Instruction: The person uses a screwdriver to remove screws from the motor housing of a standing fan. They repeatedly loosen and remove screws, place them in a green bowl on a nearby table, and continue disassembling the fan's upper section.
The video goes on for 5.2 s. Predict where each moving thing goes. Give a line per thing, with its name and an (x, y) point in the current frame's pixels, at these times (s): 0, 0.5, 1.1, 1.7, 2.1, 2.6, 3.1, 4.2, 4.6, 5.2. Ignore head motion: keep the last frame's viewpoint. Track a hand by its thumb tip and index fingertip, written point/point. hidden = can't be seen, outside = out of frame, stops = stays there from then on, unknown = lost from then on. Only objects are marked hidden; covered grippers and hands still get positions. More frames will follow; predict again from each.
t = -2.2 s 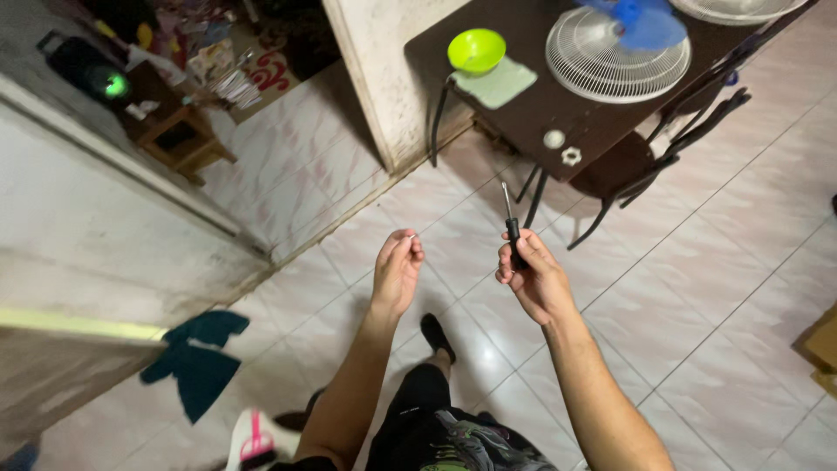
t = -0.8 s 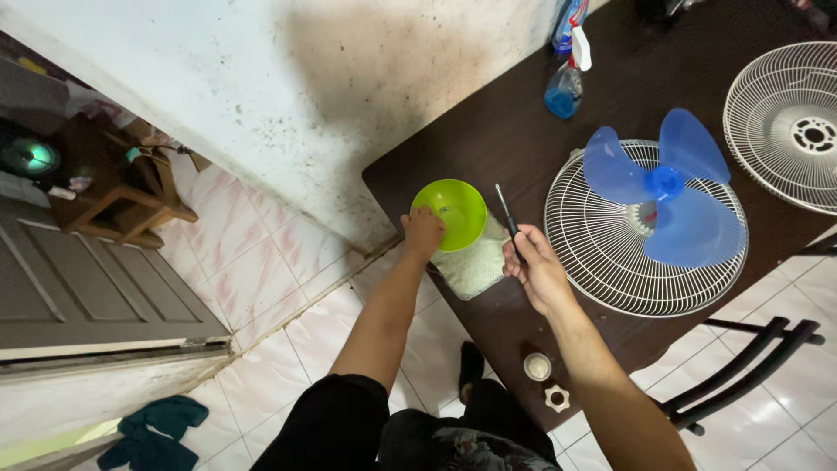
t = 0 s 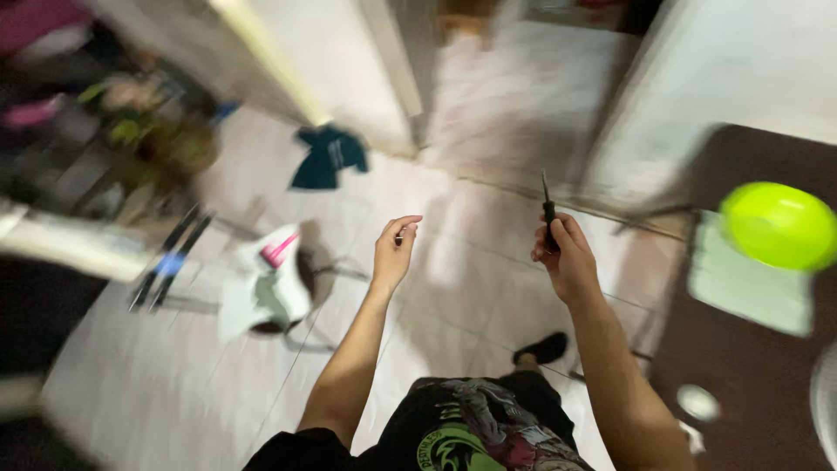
black-handled screwdriver: (549, 213) (272, 280) (161, 247) (124, 202) (110, 226) (125, 223) (134, 227) (34, 228) (38, 233) (52, 231)
white standing fan without blades: (111, 254) (111, 254) (111, 254) (79, 183) (105, 167) (98, 173) (113, 186) (106, 182) (112, 187) (117, 188)
left hand: (413, 226)/(420, 219) (179, 349)/(189, 339) (82, 268)/(67, 255) (44, 194)/(49, 177) (63, 176)/(70, 167) (64, 161)/(57, 161) (57, 194)/(60, 181) (61, 221)/(40, 186) (65, 225)/(48, 190) (64, 226)/(57, 194)
right hand: (558, 221)/(544, 218) (282, 281)/(276, 285) (171, 249)/(169, 254) (127, 204)/(127, 209) (114, 234)/(114, 239) (127, 230)/(127, 233) (137, 232)/(137, 236) (33, 239)/(49, 235) (35, 235)/(43, 240) (41, 236)/(63, 243)

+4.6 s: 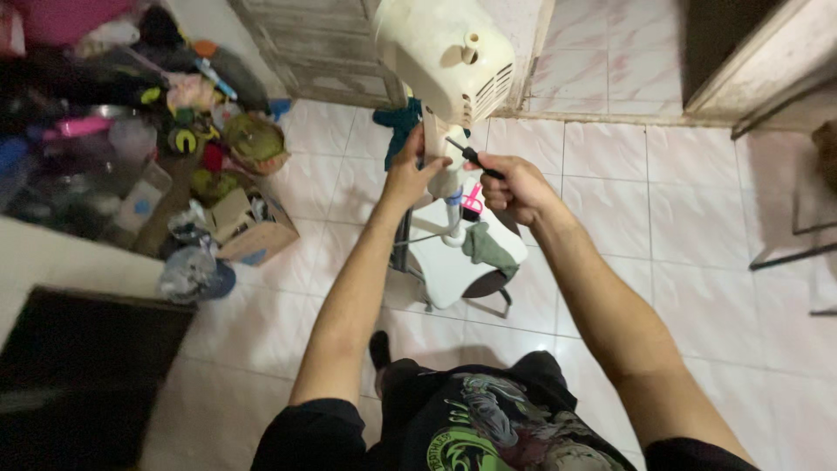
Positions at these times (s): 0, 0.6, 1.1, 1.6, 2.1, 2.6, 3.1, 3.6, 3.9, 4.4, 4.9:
right hand: (477, 158)/(468, 168) (467, 163)/(474, 175) (473, 157)/(471, 178) (470, 157)/(480, 160) (467, 164)/(477, 157) (473, 163)/(482, 156) (486, 153)/(476, 172) (482, 158)/(475, 171) (477, 159)/(484, 154) (475, 165)/(488, 158) (487, 149)/(486, 163)

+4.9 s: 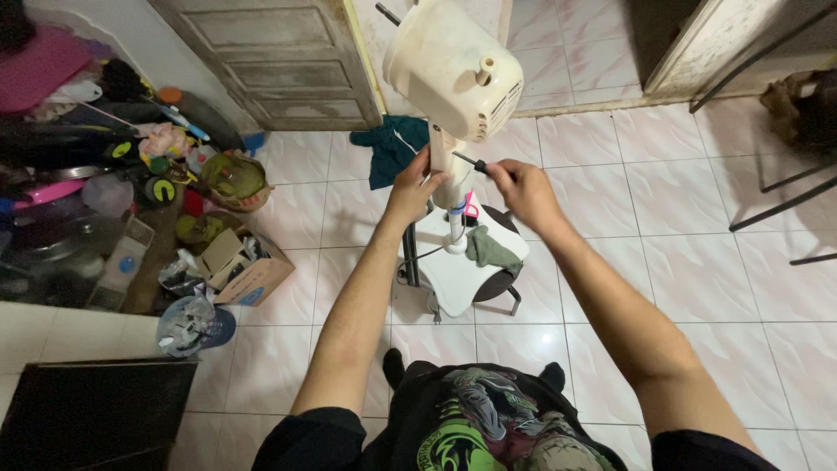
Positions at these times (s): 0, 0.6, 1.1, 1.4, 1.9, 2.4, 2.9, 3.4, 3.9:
right hand: (494, 159)/(493, 173) (492, 163)/(496, 175) (494, 169)/(493, 181) (481, 183)/(494, 170) (488, 178)/(495, 165) (498, 167)/(500, 164) (498, 162)/(497, 175) (497, 166)/(495, 180) (493, 171)/(488, 194)

